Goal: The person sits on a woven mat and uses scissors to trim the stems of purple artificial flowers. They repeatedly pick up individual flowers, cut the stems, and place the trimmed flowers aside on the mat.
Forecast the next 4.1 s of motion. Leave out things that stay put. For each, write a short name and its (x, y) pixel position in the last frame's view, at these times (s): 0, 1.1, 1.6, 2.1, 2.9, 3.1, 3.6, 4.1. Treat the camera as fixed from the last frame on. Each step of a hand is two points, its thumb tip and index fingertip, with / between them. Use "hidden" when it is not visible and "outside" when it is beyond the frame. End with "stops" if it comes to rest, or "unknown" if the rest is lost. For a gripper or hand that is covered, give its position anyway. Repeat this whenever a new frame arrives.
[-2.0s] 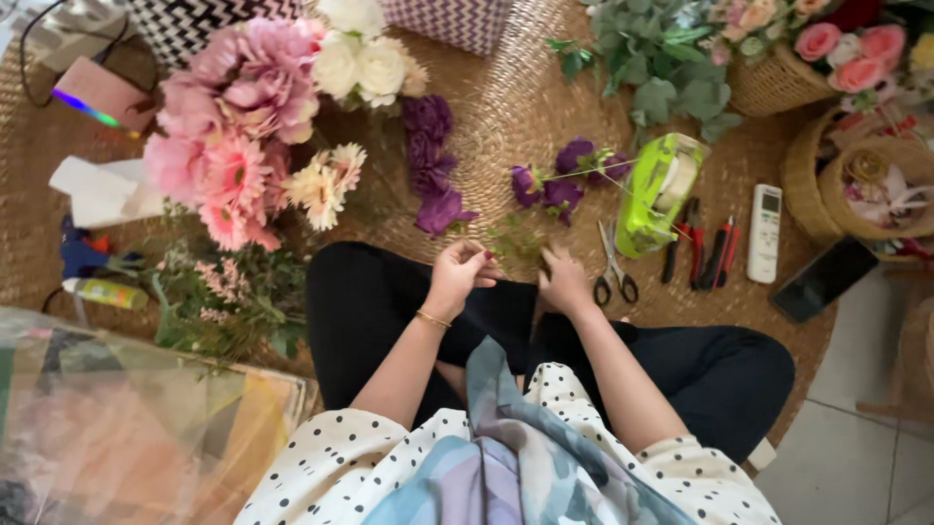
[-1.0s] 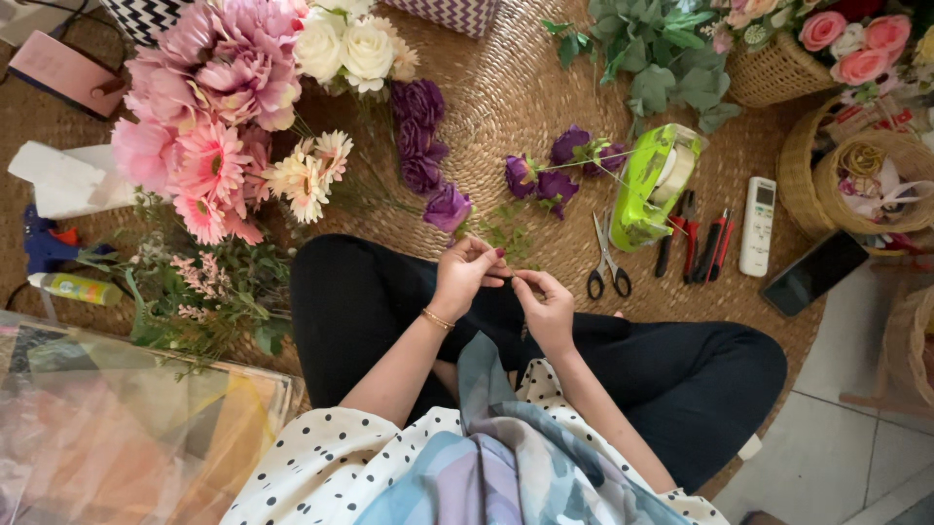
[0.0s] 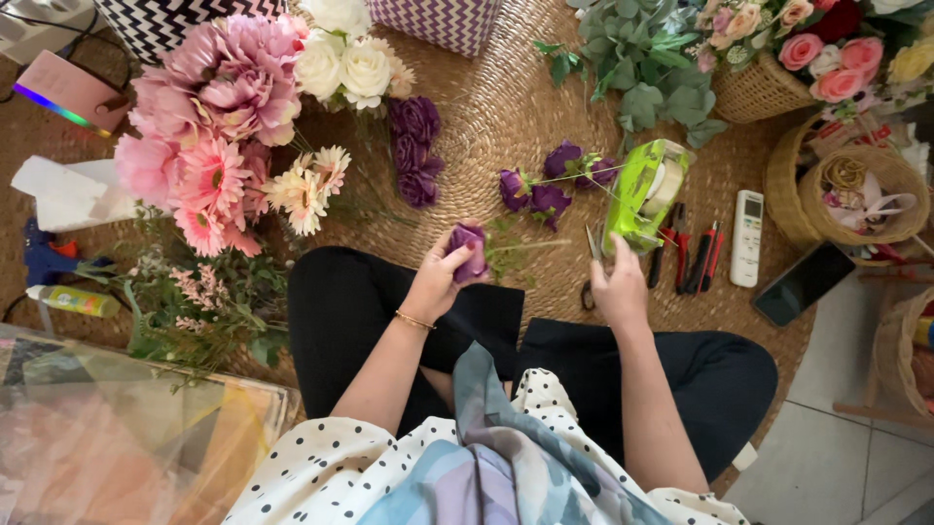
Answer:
purple artificial rose with stem: (468, 251) (462, 255) (492, 276) (494, 271) (461, 272) (464, 273) (465, 276) (471, 282)
black-handled scissors: (594, 264) (575, 292) (562, 271) (563, 281) (514, 311) stops
left hand: (477, 244)/(469, 221) (463, 253)/(471, 242) (505, 283)/(500, 258) (511, 273)/(499, 252) (468, 254)/(463, 254) (469, 254)/(465, 252) (472, 258)/(469, 260) (486, 255)/(478, 266)
right hand: (590, 265)/(605, 240) (584, 310)/(585, 290) (530, 290)/(539, 270) (530, 295)/(546, 277) (500, 344)/(501, 317) (497, 341)/(500, 317) (491, 336)/(500, 309) (489, 337)/(499, 318)

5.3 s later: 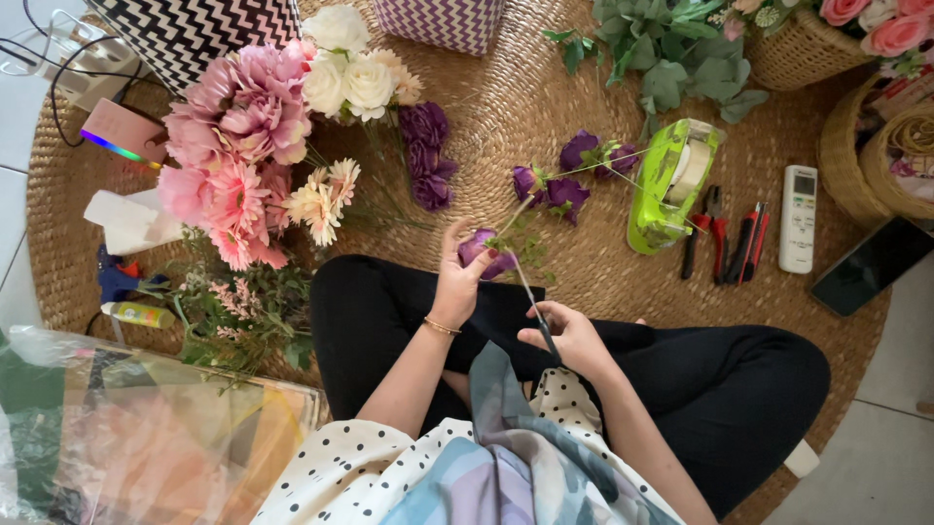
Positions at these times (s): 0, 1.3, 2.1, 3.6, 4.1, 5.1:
purple artificial rose with stem: (485, 252) (512, 265) (512, 267) (512, 278) (511, 275) (522, 297)
black-handled scissors: (536, 308) (535, 298) (534, 299) (539, 303) (542, 296) (573, 265)
left hand: (498, 248)/(475, 225) (514, 271)/(511, 245) (515, 276)/(512, 248) (518, 285)/(519, 268) (516, 286)/(517, 262) (523, 315)/(530, 286)
right hand: (520, 335)/(529, 314) (515, 324)/(528, 313) (513, 324)/(530, 313) (515, 329)/(543, 300) (527, 329)/(545, 314) (540, 298)/(557, 262)

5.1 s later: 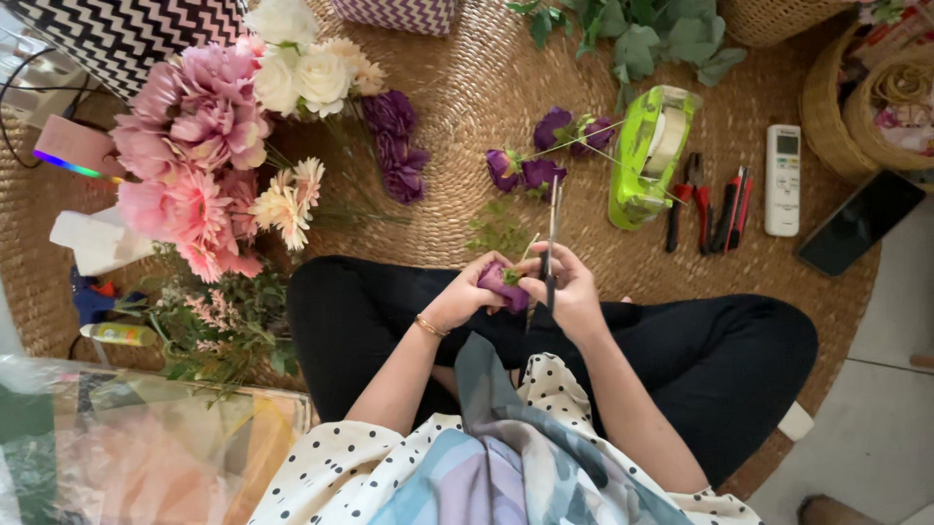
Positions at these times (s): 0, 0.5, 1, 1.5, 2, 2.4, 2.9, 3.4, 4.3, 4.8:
purple artificial rose with stem: (502, 284) (504, 287) (506, 294) (495, 257) (476, 247) (475, 246) (473, 246) (482, 254) (499, 264) (496, 263)
black-handled scissors: (550, 248) (562, 246) (560, 249) (554, 258) (514, 286) (514, 283) (511, 287) (513, 285) (519, 286) (531, 279)
left hand: (505, 302)/(511, 272) (504, 306)/(513, 274) (498, 309)/(518, 275) (499, 279)/(493, 234) (472, 242)/(470, 221) (481, 258)/(471, 222) (481, 256)/(466, 232) (486, 261)/(476, 240) (500, 272)/(493, 249) (495, 271)/(492, 247)
right hand: (519, 284)/(535, 246) (521, 279)/(537, 245) (520, 280)/(539, 251) (525, 284)/(536, 261) (502, 319)/(514, 292) (506, 320)/(519, 292) (503, 326)/(512, 296) (499, 323)/(516, 292) (502, 321)/(526, 302) (516, 317)/(532, 290)

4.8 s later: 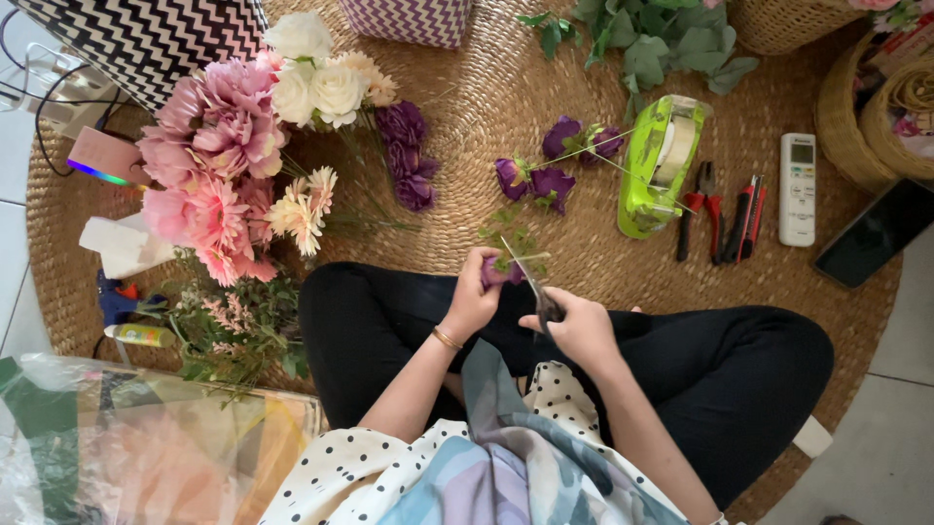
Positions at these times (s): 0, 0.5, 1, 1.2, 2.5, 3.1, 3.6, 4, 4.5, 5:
purple artificial rose with stem: (501, 270) (491, 271) (493, 284) (495, 287) (494, 291) (491, 283) (508, 275) (513, 278) (519, 282) (523, 291)
black-handled scissors: (534, 286) (535, 302) (523, 303) (520, 306) (517, 307) (535, 291) (547, 269) (569, 254) stops
left hand: (500, 277)/(497, 254) (486, 288)/(494, 252) (493, 284)/(497, 263) (492, 284)/(498, 263) (482, 293)/(500, 267) (481, 290)/(495, 263) (506, 296)/(518, 252) (521, 291)/(522, 253) (529, 293)/(524, 258) (533, 305)/(530, 278)
right hand: (519, 323)/(536, 296) (532, 342)/(535, 315) (518, 340)/(529, 307) (514, 346)/(516, 314) (509, 346)/(516, 323) (520, 324)/(529, 307) (517, 281)/(541, 248) (531, 274)/(553, 246) (532, 276)/(558, 250) (531, 284)/(553, 252)

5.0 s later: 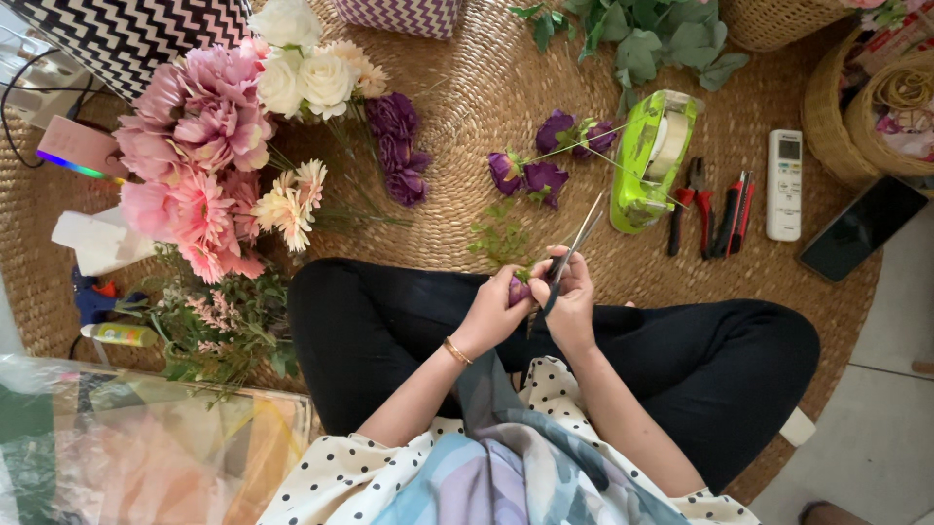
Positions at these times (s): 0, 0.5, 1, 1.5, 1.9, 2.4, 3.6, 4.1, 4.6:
purple artificial rose with stem: (520, 287) (513, 279) (473, 254) (481, 252) (491, 254) (493, 255) (488, 270) (491, 280) (494, 285)
black-handled scissors: (568, 257) (576, 254) (512, 305) (512, 304) (513, 300) (521, 293) (544, 295) (543, 297) (535, 294)
left hand: (529, 302)/(526, 274) (520, 292)/(509, 257) (484, 266)/(462, 231) (493, 264)/(471, 233) (501, 268)/(484, 238) (507, 275)/(485, 237) (490, 271)/(491, 247) (496, 281)/(504, 259) (498, 284)/(503, 271)
right hand: (527, 280)/(550, 248) (537, 272)/(557, 250) (536, 311)/(498, 325) (531, 307)/(494, 319) (524, 312)/(493, 314) (519, 315)/(500, 303) (546, 335)/(555, 302) (545, 334)/(553, 303) (548, 324)/(543, 289)

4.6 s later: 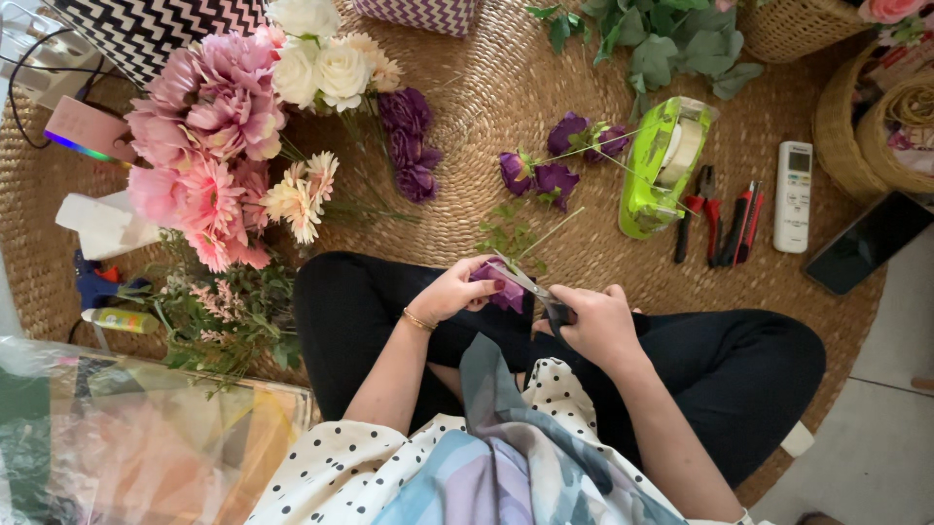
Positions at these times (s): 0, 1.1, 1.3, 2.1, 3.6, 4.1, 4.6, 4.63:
purple artificial rose with stem: (499, 284) (503, 287) (503, 287) (495, 261) (511, 266) (505, 261) (493, 260) (493, 260)
black-handled scissors: (540, 295) (539, 293) (537, 293) (544, 284) (547, 303) (546, 297) (560, 282) (558, 280)
left hand: (504, 283)/(509, 271) (508, 287)/(512, 278) (508, 288)/(514, 276) (507, 270)/(500, 239) (515, 274)/(507, 253) (511, 270)/(498, 253) (498, 270)/(486, 249) (499, 270)/(487, 249)
right hand: (552, 326)/(548, 291) (549, 324)/(550, 298) (557, 323)/(548, 293) (550, 322)/(555, 292) (565, 321)/(533, 327) (549, 325)/(537, 317) (559, 323)/(558, 289) (567, 320)/(562, 283)

